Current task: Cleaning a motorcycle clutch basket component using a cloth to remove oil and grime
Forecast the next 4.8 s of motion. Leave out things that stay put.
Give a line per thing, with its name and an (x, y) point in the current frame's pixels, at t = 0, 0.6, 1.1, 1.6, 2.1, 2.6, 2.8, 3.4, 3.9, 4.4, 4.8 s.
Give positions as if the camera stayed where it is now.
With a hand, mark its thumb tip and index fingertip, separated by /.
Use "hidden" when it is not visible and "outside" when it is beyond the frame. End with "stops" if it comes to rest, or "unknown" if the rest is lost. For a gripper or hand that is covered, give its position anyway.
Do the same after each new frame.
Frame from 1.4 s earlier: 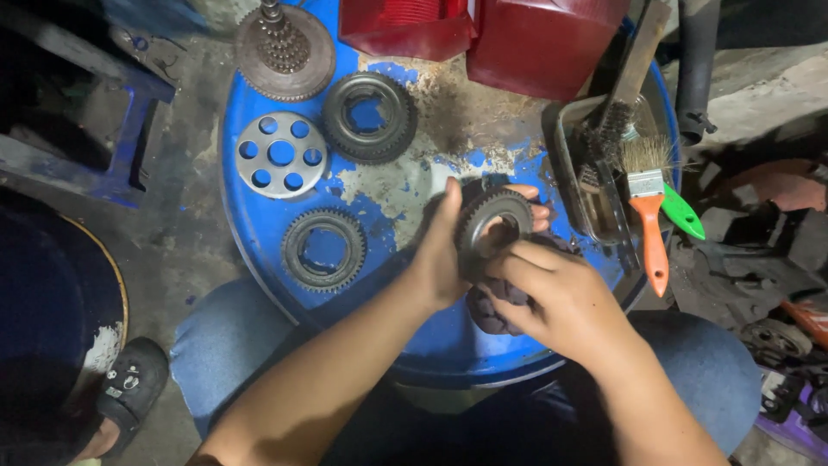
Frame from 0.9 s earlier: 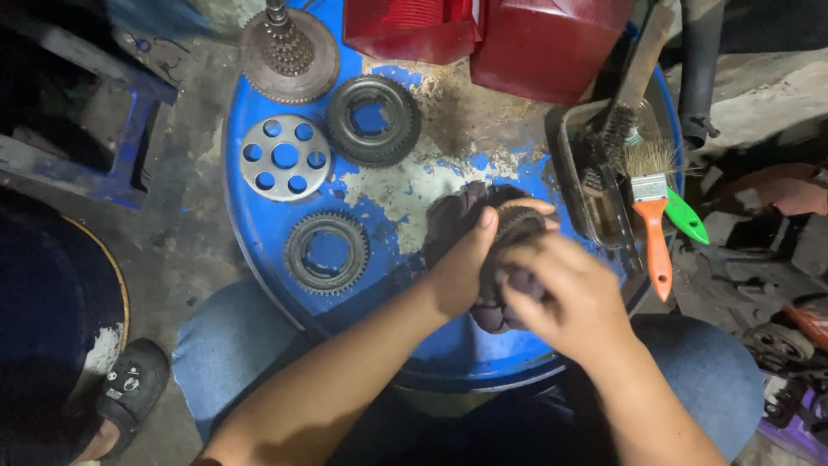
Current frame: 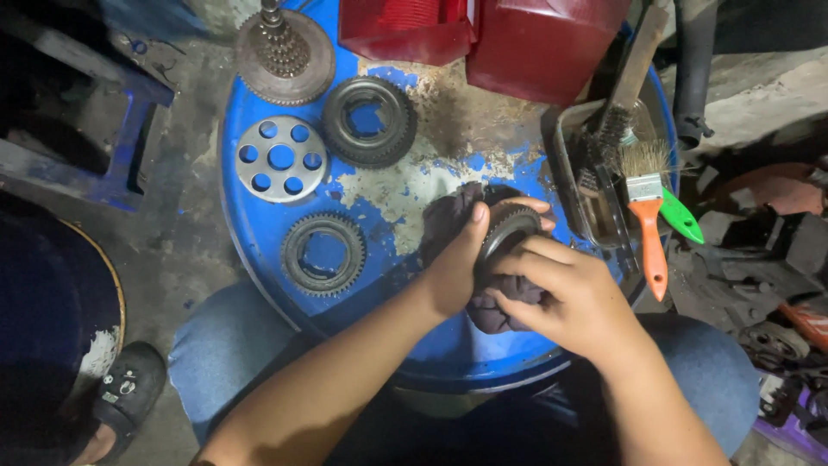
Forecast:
dark purple cloth: (506, 295) (502, 292) (515, 293) (515, 295) (531, 283) (523, 284) (521, 284) (516, 286) stops
left hand: (477, 202)/(540, 202) (479, 204)/(541, 201) (467, 187)/(543, 204) (462, 186)/(538, 204) (488, 203)/(549, 210) (498, 211)/(559, 215) (489, 206)/(548, 213) (494, 205)/(554, 210) (492, 199)/(555, 219) (488, 200)/(546, 211) (488, 200)/(547, 213)
right hand: (493, 282)/(494, 275) (495, 283)/(495, 263) (522, 286)/(525, 265) (522, 286)/(517, 265) (548, 240)/(553, 224) (536, 247)/(539, 233) (526, 250)/(530, 236) (513, 258)/(523, 246) (522, 244)/(534, 236) (533, 232)/(547, 231) (516, 252)/(530, 248)

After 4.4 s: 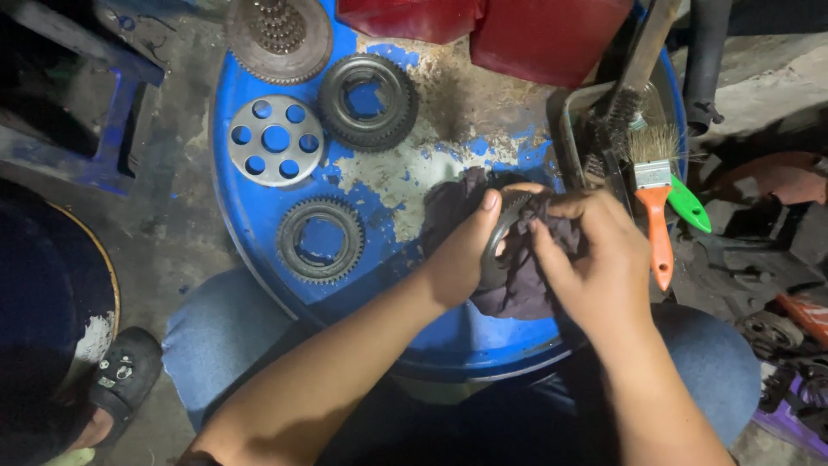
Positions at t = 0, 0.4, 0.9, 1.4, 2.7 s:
left hand: (493, 188)/(552, 200) (493, 188)/(553, 202) (502, 189)/(548, 189) (496, 191)/(544, 189) (508, 206)/(551, 200)
right hand: (539, 222)/(553, 221) (520, 243)/(534, 238) (511, 256)/(522, 247) (509, 256)/(511, 244) (527, 234)/(536, 226)

